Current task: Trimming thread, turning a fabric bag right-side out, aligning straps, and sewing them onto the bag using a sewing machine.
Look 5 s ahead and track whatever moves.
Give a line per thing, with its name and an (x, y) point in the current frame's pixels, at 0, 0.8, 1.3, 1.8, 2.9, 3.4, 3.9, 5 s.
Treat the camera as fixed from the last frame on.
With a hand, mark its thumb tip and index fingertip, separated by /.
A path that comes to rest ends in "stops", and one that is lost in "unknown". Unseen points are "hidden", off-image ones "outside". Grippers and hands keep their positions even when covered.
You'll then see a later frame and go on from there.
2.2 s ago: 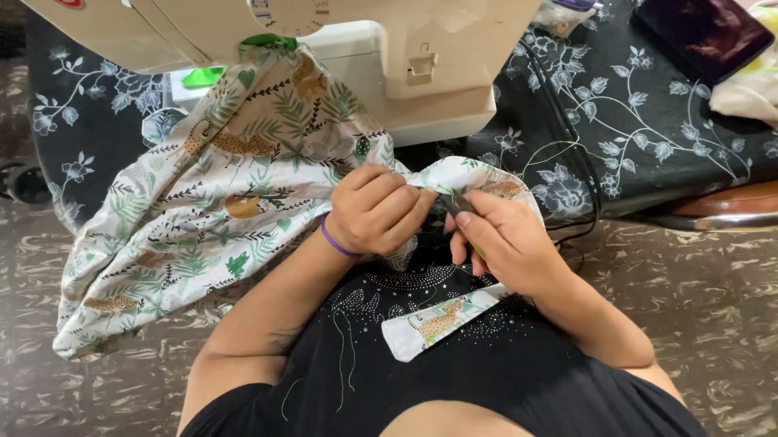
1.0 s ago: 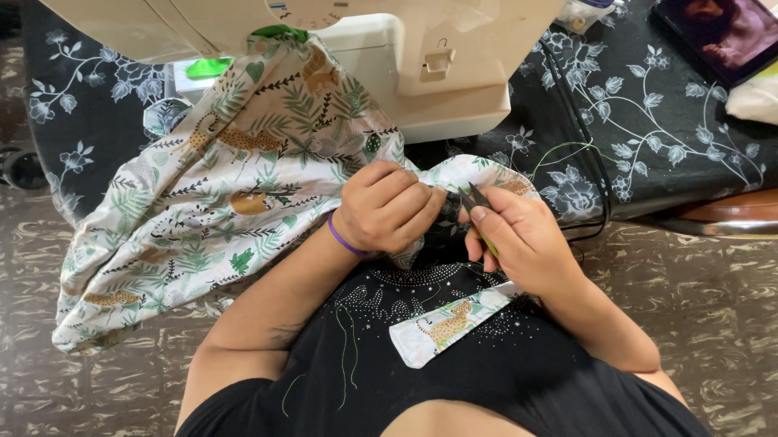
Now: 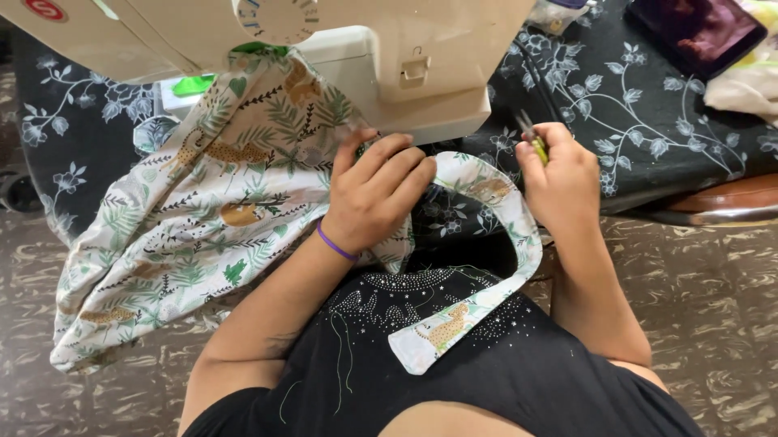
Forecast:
leaf-print fabric bag with straps: (231, 206) (202, 247) (176, 297) (119, 299) outside outside outside outside
yellow thread snips: (534, 141) (520, 161) stops
left hand: (429, 162)/(431, 163) (431, 234)/(386, 221) (397, 250)/(395, 226) (274, 250)/(227, 278) outside outside unknown
right hand: (526, 147)/(529, 139) (532, 320)/(515, 275) (509, 407)/(479, 404) (772, 222)/(764, 228) (262, 172)/(252, 178) (95, 385)/(74, 324) (102, 334)/(59, 341) (248, 271)/(285, 251)

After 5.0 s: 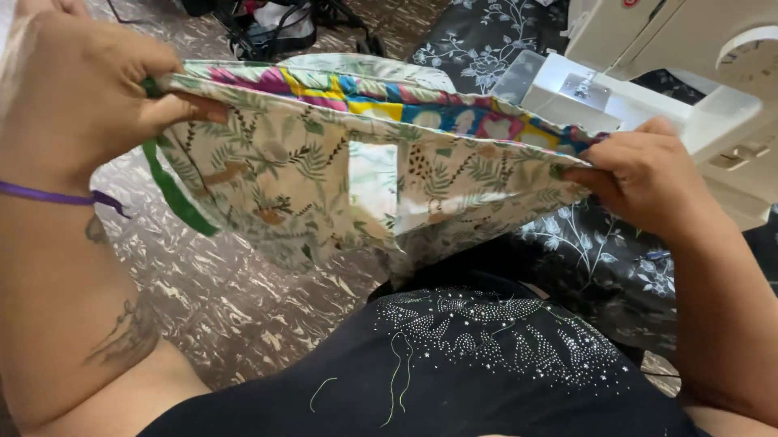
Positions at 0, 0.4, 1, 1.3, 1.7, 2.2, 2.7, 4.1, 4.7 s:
leaf-print fabric bag with straps: (377, 176) (415, 180) (443, 224) (457, 239) (460, 230) (455, 218) (449, 210) (487, 232) (471, 239)
left hand: (236, 117)/(126, 104) (203, 120)/(160, 117) (318, 160)/(289, 133) (384, 183)/(355, 164) (364, 164)/(339, 144) (393, 134)/(353, 105) (400, 113)/(394, 104) (545, 199)/(526, 204) (536, 224)/(491, 214)
right hand: (570, 174)/(597, 181) (726, 163)/(743, 166) (680, 202)/(689, 208) (542, 190)/(531, 183) (737, 164)/outside (509, 265)/(504, 261) (574, 209)/(576, 192) outside outside

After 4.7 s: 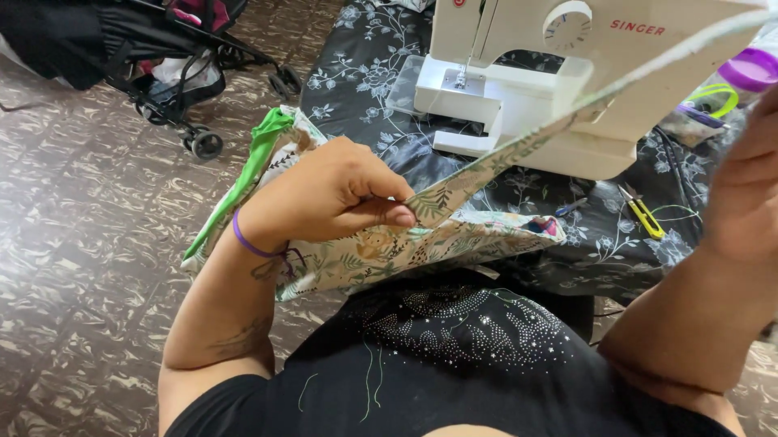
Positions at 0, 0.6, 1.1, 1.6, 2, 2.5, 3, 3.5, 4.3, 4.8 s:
leaf-print fabric bag with straps: (377, 249) (379, 246) (403, 252) (392, 246) (380, 232) (387, 222) (378, 219) (375, 211) (416, 234) (383, 255)
left hand: (418, 221)/(379, 223) (418, 224)/(359, 215) (412, 248)/(382, 242) (404, 233)/(348, 218) (405, 198)/(394, 199) (405, 173)/(368, 180) (406, 171)/(393, 172) (402, 173)/(378, 174) (446, 198)/(460, 130) (364, 172)/(367, 160)
right hand: outside/(747, 60) (604, 123)/(683, 58) outside (712, 50)/(716, 50) (637, 269)/(625, 191) (533, 228)/(568, 217) (506, 273)/(477, 235) (461, 244)/(483, 176) (472, 227)/(481, 222) (465, 263)/(466, 246)

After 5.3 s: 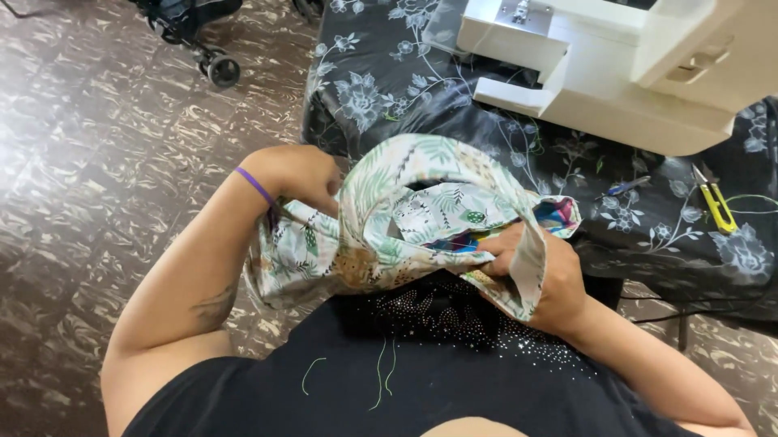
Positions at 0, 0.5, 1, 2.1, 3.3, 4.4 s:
leaf-print fabric bag with straps: (395, 237) (398, 246) (363, 251) (405, 232) (393, 267) (399, 253)
left hand: (338, 215)/(331, 199) (301, 276)/(335, 220) (306, 242)/(306, 232) (260, 206)/(244, 193) (241, 280)/(281, 259) (382, 327)/(369, 295)
right hand: (476, 285)/(490, 276) (465, 289)/(471, 276) (447, 247)/(448, 227) (657, 220)/(659, 199) (554, 324)/(564, 308) (621, 300)/(620, 282)

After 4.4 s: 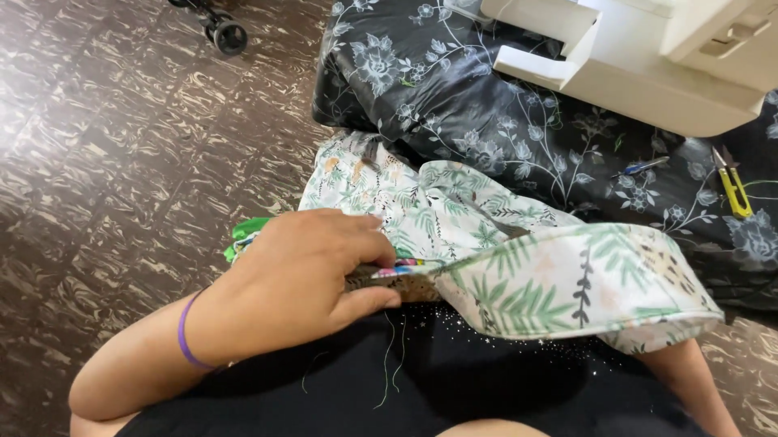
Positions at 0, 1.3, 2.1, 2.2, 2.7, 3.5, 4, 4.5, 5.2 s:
leaf-print fabric bag with straps: (413, 231) (438, 223) (421, 179) (424, 179) (428, 173) (430, 171) (424, 170) (449, 187) (468, 178)
left hand: (398, 302)/(385, 269) (354, 238)/(394, 226) (404, 81)/(418, 51) (406, 91)/(420, 60) (417, 117)/(427, 99) (408, 145)/(420, 130) (404, 139)/(411, 118) (413, 251)/(323, 45) (503, 186)/(460, 185)
right hand: (635, 290)/(635, 272) (595, 193)/(646, 129) (591, 146)/(569, 157) (564, 172)/(563, 166) (511, 196)/(534, 190) (506, 182)/(537, 165) (519, 163)/(524, 142) (563, 178)/(583, 169) (611, 196)/(617, 184)

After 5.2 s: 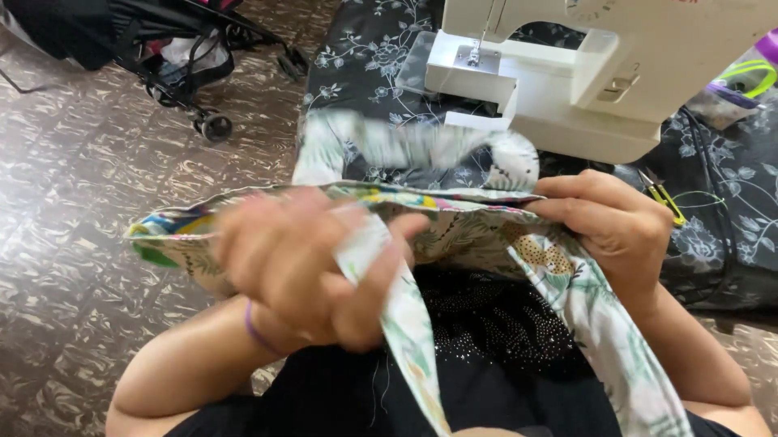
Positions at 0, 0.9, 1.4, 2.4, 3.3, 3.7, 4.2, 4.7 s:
leaf-print fabric bag with straps: (401, 218) (457, 221) (428, 186) (452, 227) (450, 226) (450, 228) (444, 225) (440, 231)
left hand: (414, 219)/(373, 220) (455, 209)/(426, 224) (430, 231)/(434, 238) (442, 213)/(447, 216) (450, 216)/(447, 218) (433, 239)/(421, 235) (437, 232)/(420, 227) (441, 234)/(422, 230)
right hand: (521, 219)/(526, 209) (495, 230)/(493, 223) (490, 226)/(488, 218) (475, 239)/(486, 237) (471, 235)/(485, 235) (467, 234)/(482, 238) (476, 242)/(480, 240) (461, 226)/(464, 208)

